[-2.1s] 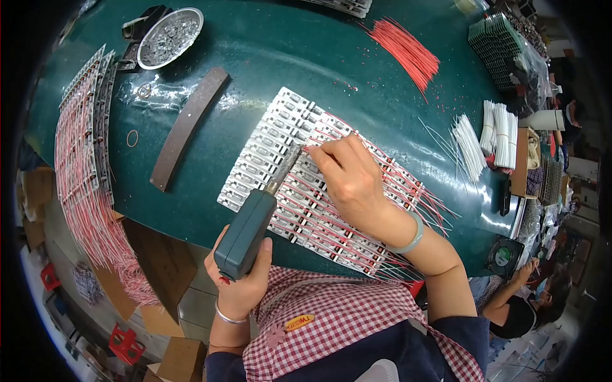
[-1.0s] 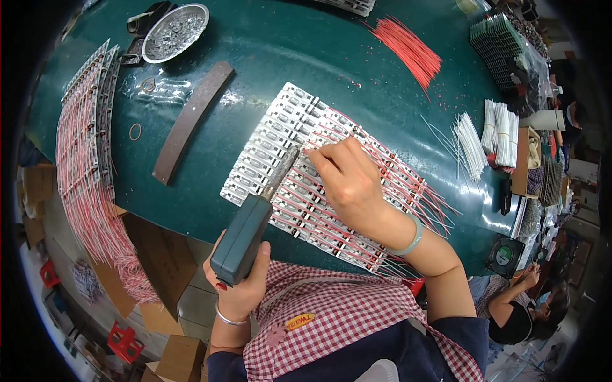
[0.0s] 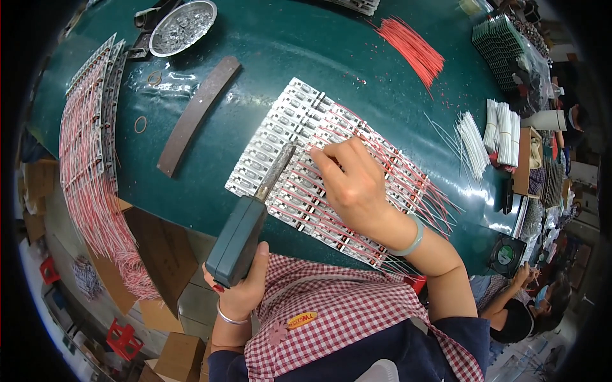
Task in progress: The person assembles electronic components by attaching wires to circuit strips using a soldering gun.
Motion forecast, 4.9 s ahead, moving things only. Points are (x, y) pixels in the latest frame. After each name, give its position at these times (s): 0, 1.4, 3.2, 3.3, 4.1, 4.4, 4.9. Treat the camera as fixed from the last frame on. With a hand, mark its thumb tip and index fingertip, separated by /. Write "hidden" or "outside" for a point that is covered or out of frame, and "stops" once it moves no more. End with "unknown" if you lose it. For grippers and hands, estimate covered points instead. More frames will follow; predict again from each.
dark green soldering gun: (243, 227) (211, 216) (206, 216) (205, 216) (220, 206) (237, 192) (265, 179)
small bunch of white wires: hidden (458, 146) (472, 112) (470, 112) (468, 132) (422, 138) (399, 132)
left hand: (263, 244)/(250, 235) (233, 234)/(218, 218) (233, 234)/(211, 212) (233, 234)/(210, 212) (245, 226)/(224, 200) (255, 218)/(232, 190) (281, 202)/(269, 189)
right hand: (326, 172)/(319, 151) (441, 153)/(451, 136) (441, 125)/(437, 123) (439, 125)/(436, 123) (429, 133)/(427, 126) (370, 128)/(362, 117) (350, 136)/(340, 114)

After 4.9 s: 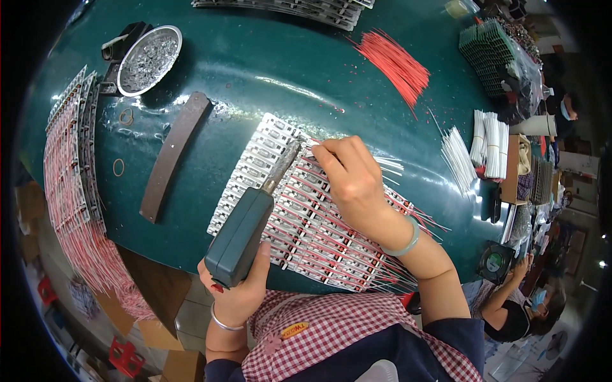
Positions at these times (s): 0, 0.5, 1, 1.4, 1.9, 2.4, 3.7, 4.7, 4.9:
dark green soldering gun: (246, 222) (258, 217) (242, 227) (249, 229) (245, 233) (254, 228) (242, 242) (249, 245) (244, 248)
small bunch of white wires: (381, 162) (381, 164) (381, 163) (376, 173) (376, 172) (376, 174) (373, 181) (369, 187) (369, 188)
left hand: (264, 243)/(251, 231) (269, 239)/(259, 230) (262, 247)/(250, 237) (262, 250)/(251, 236) (260, 252)/(251, 240) (264, 249)/(254, 237) (258, 261)/(249, 250) (259, 264)/(249, 255) (258, 268)/(247, 258)
right hand: (329, 168)/(318, 148) (325, 171)/(319, 147) (326, 172)/(319, 150) (322, 180)/(315, 155) (322, 179)/(314, 155) (321, 179)/(314, 156) (318, 186)/(311, 164) (313, 194)/(305, 169) (312, 195)/(304, 171)

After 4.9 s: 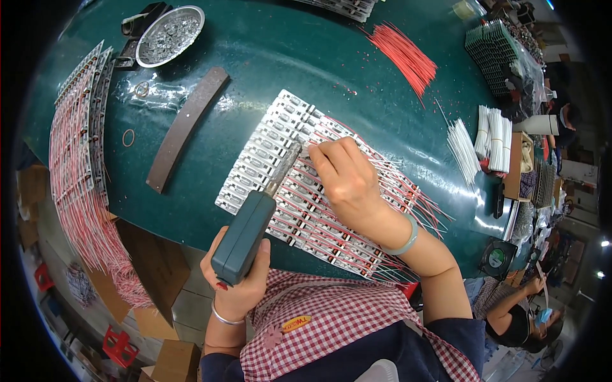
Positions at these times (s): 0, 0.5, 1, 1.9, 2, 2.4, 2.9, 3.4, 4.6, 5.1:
dark green soldering gun: (251, 223) (242, 231) (251, 230) (245, 239) (247, 238) (242, 242) (239, 247) (245, 245) (243, 252) (230, 262)
small bunch of white wires: (379, 166) (376, 170) (375, 173) (371, 182) (371, 182) (371, 183) (368, 189) (367, 191) (364, 199) (363, 202)
left hand: (264, 244)/(253, 233) (257, 251)/(243, 236) (260, 250)/(251, 240) (257, 259)/(246, 247) (257, 258)/(247, 247) (255, 261)/(246, 252) (251, 265)/(239, 253) (253, 265)/(244, 255) (250, 270)/(242, 262) (244, 278)/(235, 266)
right hand: (322, 172)/(316, 147) (321, 179)/(314, 154) (320, 180)/(312, 155) (316, 187)/(306, 164) (316, 188)/(305, 165) (313, 187)/(306, 165) (312, 196)/(303, 172) (310, 196)/(302, 173) (306, 202)/(297, 179) (305, 204)/(296, 182)

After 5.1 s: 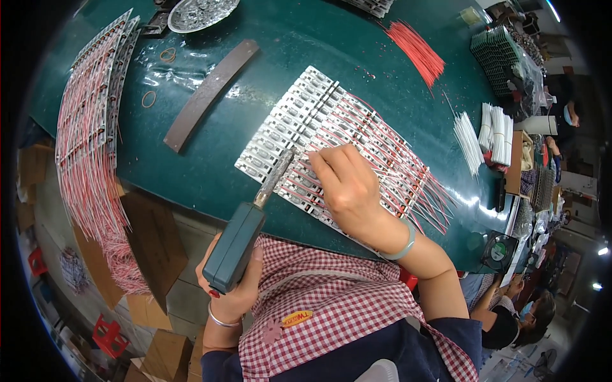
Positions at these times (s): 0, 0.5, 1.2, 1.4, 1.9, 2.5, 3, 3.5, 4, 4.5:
dark green soldering gun: (241, 232) (250, 229) (238, 238) (239, 239) (248, 236) (243, 239) (238, 245) (244, 243) (236, 248) (237, 245)
small bunch of white wires: (381, 176) (378, 180) (378, 182) (376, 188) (373, 188) (373, 187) (371, 193) stops
left hand: (254, 251)/(246, 237) (258, 250)/(251, 237) (252, 256)/(242, 241) (252, 258)/(243, 245) (256, 254)/(247, 247) (253, 257)/(246, 248) (249, 263)/(240, 252) stops
right hand: (323, 176)/(317, 153) (321, 182)/(314, 158) (320, 182)/(313, 160) (317, 188)/(310, 166) (317, 186)/(309, 167) (317, 188)/(310, 168) (312, 191)/(306, 173) stops

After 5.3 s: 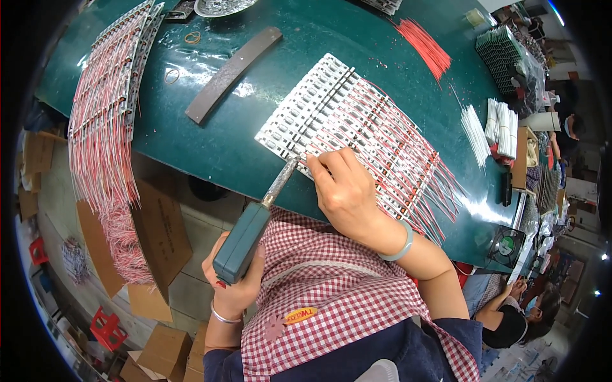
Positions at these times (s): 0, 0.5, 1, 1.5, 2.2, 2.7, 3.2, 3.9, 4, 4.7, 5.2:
dark green soldering gun: (248, 229) (235, 231) (122, 206) (123, 120) (109, 87) (236, 230) (245, 232) (227, 236) (219, 234) (153, 260) (147, 308)
white circuit strip panel with wires: (348, 143) (348, 143) (348, 143) (348, 143) (348, 143) (348, 143) (348, 143) (348, 143) (348, 143) (287, 126) (124, 70)
single white wire: (457, 97) (457, 97) (457, 97) (450, 96) (328, 170) (320, 168) (321, 173) hidden hidden hidden hidden
left hand: (259, 249)/(250, 239) (252, 251)/(242, 237) (159, 214)/(140, 199) (149, 133)/(140, 124) (147, 101)/(137, 95) (254, 248)/(244, 234) (259, 249)/(250, 239) (246, 250)/(233, 234) (239, 248)/(223, 230) (177, 261)/(154, 255) (160, 294)/(147, 293)
right hand: (320, 172)/(311, 158) (318, 178)/(313, 158) (351, 160)/(348, 146) (446, 90)/(452, 89) (326, 171)/(329, 167) (313, 169)/(315, 163) (313, 170)/(315, 164) (318, 163)/(323, 152) (368, 125)/(384, 103) (328, 84)/(327, 70) (164, 36)/(176, 25)

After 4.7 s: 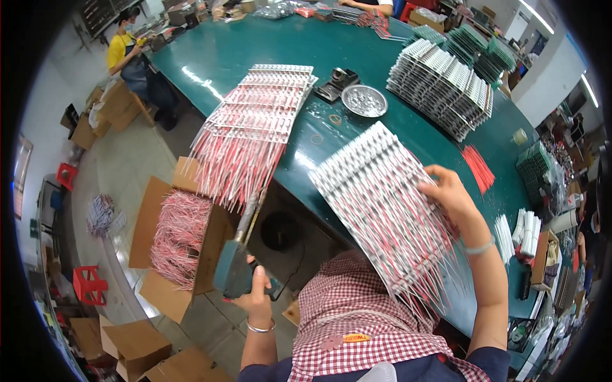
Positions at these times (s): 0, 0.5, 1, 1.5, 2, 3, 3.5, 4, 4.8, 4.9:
dark green soldering gun: (237, 258) (196, 292) (210, 258) (258, 247) (287, 241) (357, 183) (364, 187) (377, 192) (411, 248) (416, 249)
white circuit strip panel with wires: (384, 205) (263, 109) (262, 97) stops
bare white circuit strip panel: (445, 74) (445, 74) (445, 74) (452, 112) (413, 201) (411, 212) stops
small bunch of red wires: hidden hidden hidden hidden hidden (473, 166) (472, 168) (489, 198) (469, 253) (469, 253)
left hand: (259, 268)/(241, 255) (218, 288)/(203, 281) (235, 257)/(225, 249) (282, 250)/(271, 237) (309, 254)/(295, 237) (371, 206)/(362, 192) (375, 212)/(366, 193) (387, 220)/(376, 192) (411, 268)/(412, 250) (417, 270)/(418, 251)
right hand: (415, 185)/(415, 176) (300, 102)/(311, 97) (351, 85)/(371, 63) (454, 145)/(447, 122) (392, 252)/(399, 222) (462, 169)/(469, 157) (469, 166)/(466, 161) (472, 217)/(471, 213) (457, 248)/(460, 236) (458, 249)/(461, 236)

